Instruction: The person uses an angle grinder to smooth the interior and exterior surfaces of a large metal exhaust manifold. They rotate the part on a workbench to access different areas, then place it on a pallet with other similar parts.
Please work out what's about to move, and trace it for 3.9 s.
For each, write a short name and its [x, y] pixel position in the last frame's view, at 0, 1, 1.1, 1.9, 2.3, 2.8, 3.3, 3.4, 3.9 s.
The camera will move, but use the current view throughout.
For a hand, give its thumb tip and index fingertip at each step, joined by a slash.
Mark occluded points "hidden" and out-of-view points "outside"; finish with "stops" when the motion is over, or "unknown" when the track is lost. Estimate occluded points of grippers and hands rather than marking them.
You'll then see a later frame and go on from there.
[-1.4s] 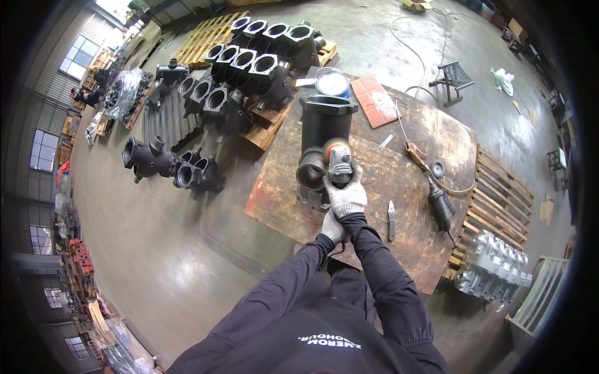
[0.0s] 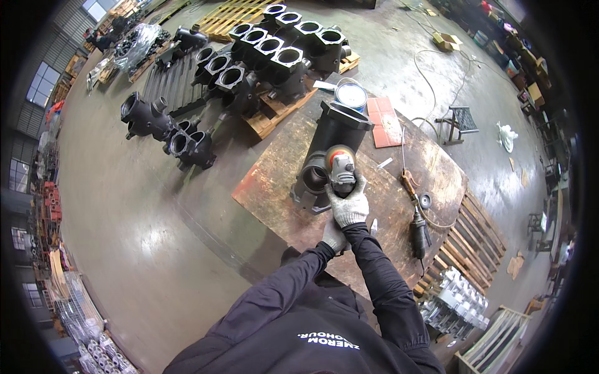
angle grinder with red disc: [343, 185] [343, 178] [343, 177] [342, 172] [339, 169] [341, 169] [350, 186] [346, 181] [340, 211]
left hand: [340, 212]/[351, 205] [342, 204]/[352, 195] [344, 203]/[353, 194] [355, 202]/[355, 190] [360, 201]/[356, 189] [360, 200]/[358, 189] [357, 214]/[363, 206] [355, 210]/[360, 202] [342, 236]/[345, 229]
right hand: [328, 187]/[357, 171] [330, 179]/[355, 160] [330, 178]/[354, 159] [327, 174]/[351, 153] [323, 174]/[346, 150] [326, 173]/[350, 151] [337, 186]/[362, 171] [333, 181]/[358, 164] [331, 211]/[356, 197]

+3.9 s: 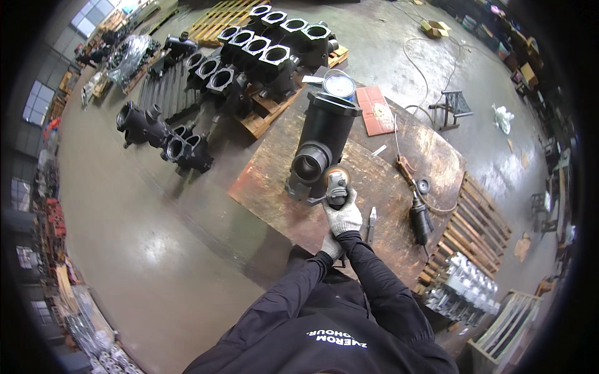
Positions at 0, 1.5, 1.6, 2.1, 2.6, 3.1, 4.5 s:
angle grinder with red disc: [336, 200] [321, 197] [319, 201] [305, 211] [289, 201] [282, 190] [250, 179]
left hand: [340, 226]/[343, 219] [306, 210]/[316, 212] [303, 213]/[313, 213] [284, 229]/[295, 216] [263, 216]/[274, 207] [259, 205]/[268, 198] [228, 199]/[238, 185]
right hand: [325, 200]/[349, 184] [311, 188]/[339, 198] [309, 190]/[334, 204] [299, 193]/[319, 215] [285, 187]/[301, 207] [279, 176]/[297, 195] [242, 165]/[265, 186]

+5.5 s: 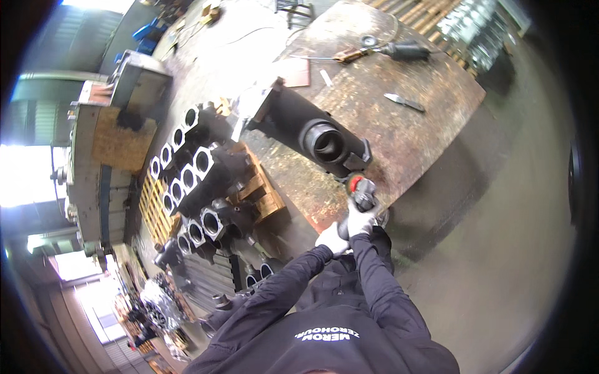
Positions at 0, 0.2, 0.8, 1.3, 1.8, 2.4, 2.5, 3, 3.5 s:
angle grinder with red disc: [358, 207] [372, 211] [406, 242] [414, 255] [440, 236] [459, 215] [457, 212] [455, 202] [452, 202]
large black metal exhaust manifold: [308, 130] [308, 130] [308, 130] [305, 128] [311, 132] [317, 151] [321, 158] [322, 163] [321, 157]
left hand: [355, 240]/[339, 227] [369, 243]/[354, 225] [299, 192]/[295, 183] [271, 126]/[261, 110] [280, 113]/[270, 115] [268, 149]/[265, 158] [270, 161]/[269, 174] [266, 170]/[269, 184] [270, 173]/[270, 184]
right hand: [348, 199]/[373, 197] [360, 208]/[390, 198] [416, 220]/[422, 219] [427, 235]/[435, 234] [452, 215]/[459, 216] [469, 193]/[477, 200] [467, 188]/[474, 195] [461, 177]/[471, 184] [454, 180]/[469, 180]

